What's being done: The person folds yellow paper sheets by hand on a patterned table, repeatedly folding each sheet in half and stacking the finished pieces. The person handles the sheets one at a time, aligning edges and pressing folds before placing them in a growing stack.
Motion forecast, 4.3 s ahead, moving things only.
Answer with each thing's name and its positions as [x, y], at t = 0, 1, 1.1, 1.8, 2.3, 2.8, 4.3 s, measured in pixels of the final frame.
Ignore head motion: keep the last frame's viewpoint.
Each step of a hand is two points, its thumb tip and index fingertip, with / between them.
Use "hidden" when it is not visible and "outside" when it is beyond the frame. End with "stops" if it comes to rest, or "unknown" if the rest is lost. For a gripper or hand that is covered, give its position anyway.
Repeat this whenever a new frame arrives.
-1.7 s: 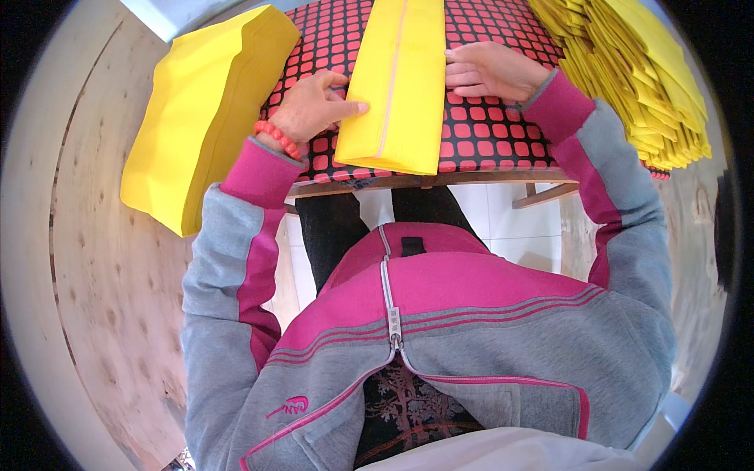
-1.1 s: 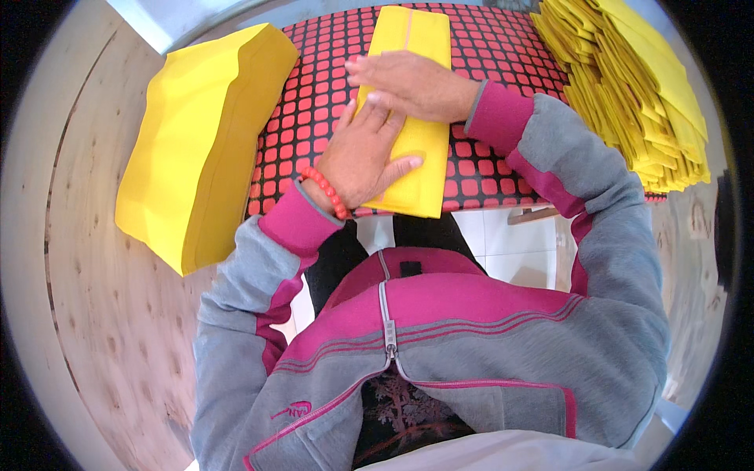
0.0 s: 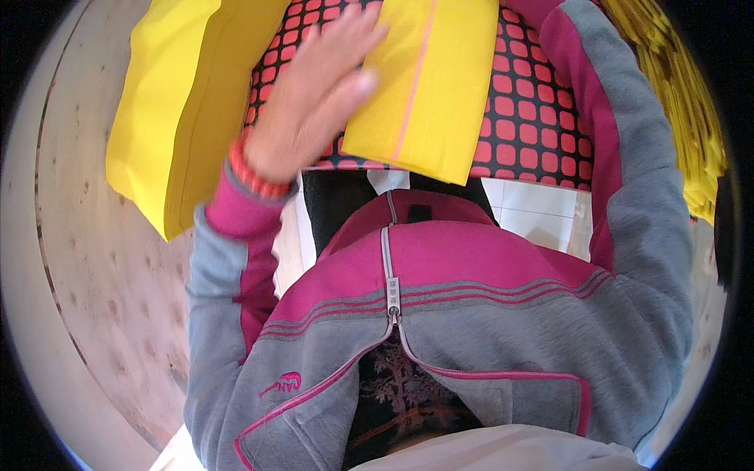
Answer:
folded yellow paper with pink stripe: [424, 65] [426, 59] [426, 50] [425, 40] [436, 38] [436, 37] [443, 37]
left hand: [378, 113]/[388, 38] [414, 233]/[453, 161] [423, 224]/[453, 146] [419, 218]/[447, 151] [400, 167]/[401, 94] [400, 148]/[402, 88] [390, 132]/[415, 102]
right hand: outside outside outside outside outside [475, 217]/[472, 198] [494, 140]/[489, 128]

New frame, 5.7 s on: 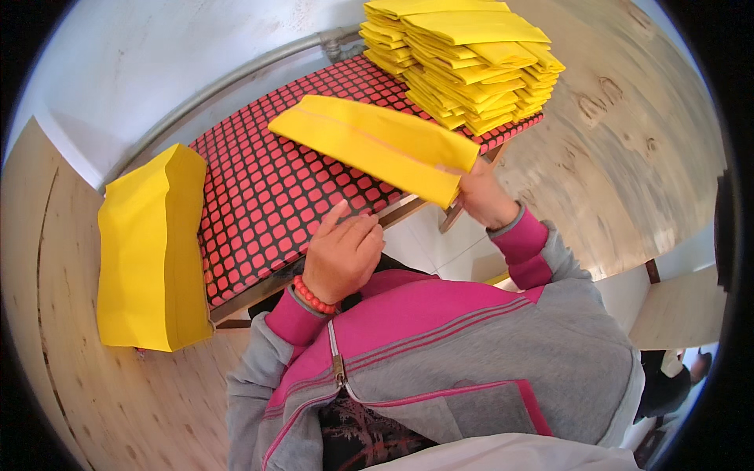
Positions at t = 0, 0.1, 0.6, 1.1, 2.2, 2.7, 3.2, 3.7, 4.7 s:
folded yellow paper with pink stripe: [375, 141] [369, 127] outside [495, 8] hidden hidden [432, 30] [432, 30] hidden
bunch of flat yellow paper sheets: [135, 250] [135, 250] [135, 250] [135, 250] [135, 250] [135, 250] [135, 250] [135, 250] [151, 279]
left hand: [377, 241]/[379, 228] [366, 239]/[366, 227] [332, 231]/[328, 222] [329, 234]/[326, 224] [290, 307]/[284, 304] [279, 355]/[277, 353] [274, 347]/[271, 346] [202, 377]/[198, 373] [145, 348]/[144, 331]
right hand: [434, 168]/[423, 149] [443, 149]/[428, 127] [557, 21]/[537, 13] [548, 27]/[532, 26] [391, 268]/[389, 265] [303, 254]/[291, 246] [311, 252]/[300, 242] [321, 270]/[319, 262] [173, 324]/[163, 329]

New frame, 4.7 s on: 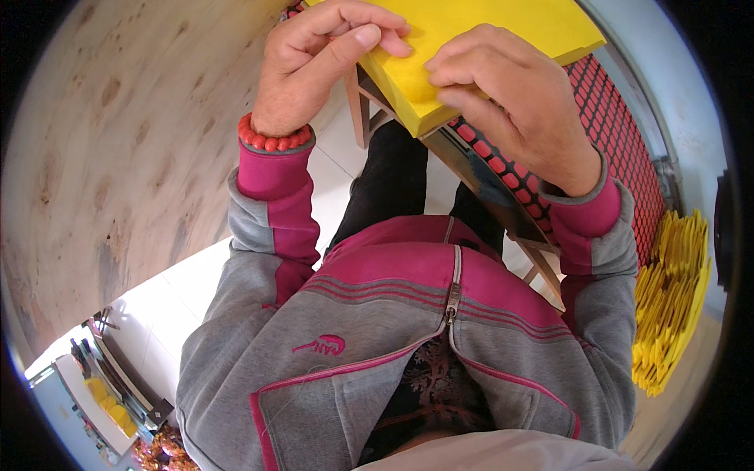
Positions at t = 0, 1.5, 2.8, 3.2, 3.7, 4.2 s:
bunch of flat yellow paper sheets: [454, 16] [460, 10] [446, 27] [441, 25] [436, 27] [380, 56]
left hand: [354, 33]/[384, 23] [379, 49]/[378, 34] [385, 52]/[384, 36] [377, 46]/[372, 29] [377, 57]/[400, 48] [369, 41]/[385, 37]
right hand: [451, 92]/[441, 75] [456, 76]/[459, 65] [454, 75]/[462, 57] [448, 80]/[456, 69] [440, 91]/[454, 73] [462, 248]/[464, 241]

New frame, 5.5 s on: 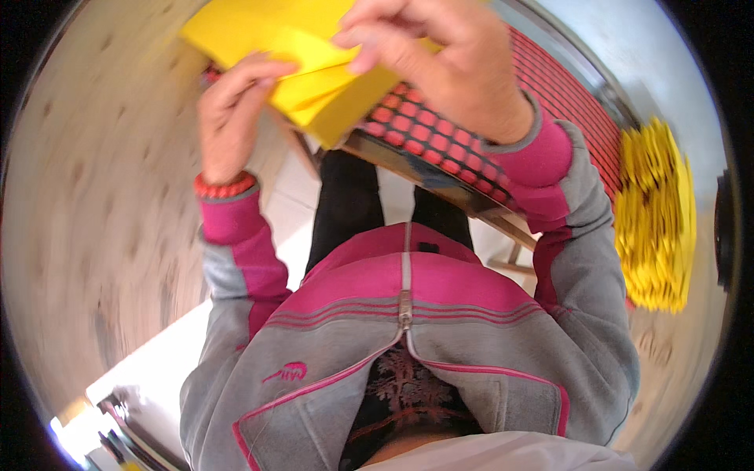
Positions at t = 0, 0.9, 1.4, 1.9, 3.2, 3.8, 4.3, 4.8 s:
bunch of flat yellow paper sheets: [300, 29] [303, 36] [306, 38] [299, 43] [299, 37] [292, 43] [289, 42] [286, 42]
left hand: [261, 81]/[282, 72] [265, 92]/[290, 77] [279, 79]/[280, 77] [275, 81]/[277, 74] [269, 71]/[275, 63] [264, 82]/[270, 65] [270, 95]/[267, 68] [281, 95]/[273, 70]
right hand: [348, 54]/[344, 38] [320, 85]/[320, 71] [323, 85]/[330, 64] [322, 84]/[331, 67] [317, 84]/[315, 55] [315, 81]/[327, 64] [316, 78]/[324, 61] [312, 78]/[318, 64]

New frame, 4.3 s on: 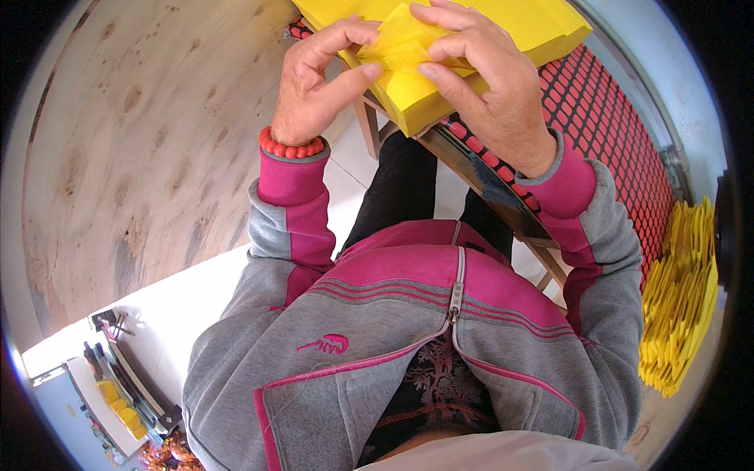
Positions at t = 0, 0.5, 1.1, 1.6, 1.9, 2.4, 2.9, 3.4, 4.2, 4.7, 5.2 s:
bunch of flat yellow paper sheets: [406, 24] [404, 22] [404, 21] [425, 27] [377, 62] [377, 37] [479, 6] [478, 1] [458, 33] [437, 29] [425, 30]
left hand: [371, 70]/[374, 42] [384, 74]/[381, 46] [382, 72]/[381, 45] [373, 39]/[360, 26] [355, 47]/[348, 39] [354, 42]/[371, 29] [360, 50]/[376, 44] [371, 46]/[388, 43] [378, 46]/[404, 48] [369, 67]/[397, 56] [386, 75]/[389, 64]
right hand: [429, 70]/[442, 56] [426, 69]/[439, 58] [431, 62]/[439, 45] [428, 98]/[425, 87] [459, 186]/[462, 175] [490, 190]/[497, 177] [495, 185]/[501, 174] [491, 158]/[506, 149] [444, 111]/[433, 92] [440, 88]/[440, 78] [442, 77]/[441, 61]

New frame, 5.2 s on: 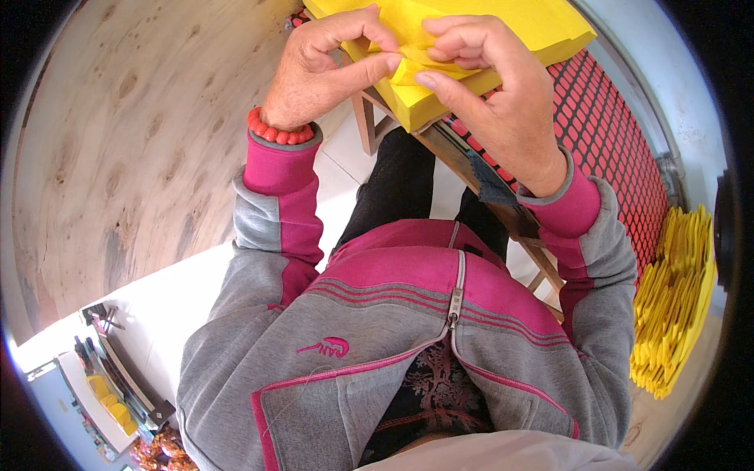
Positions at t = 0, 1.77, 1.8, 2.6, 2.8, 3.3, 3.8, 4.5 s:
left hand: [378, 64]/[381, 53] [351, 64]/[370, 37] [350, 65]/[370, 37] [367, 43]/[370, 34] [357, 39]/[359, 30] [360, 46]/[362, 37] [363, 36]/[364, 28] [355, 41]/[358, 31]
right hand: [434, 65]/[434, 49] [421, 74]/[433, 58] [420, 73]/[433, 58] [420, 72]/[444, 43] [419, 72]/[442, 44] [422, 74]/[442, 48] stops

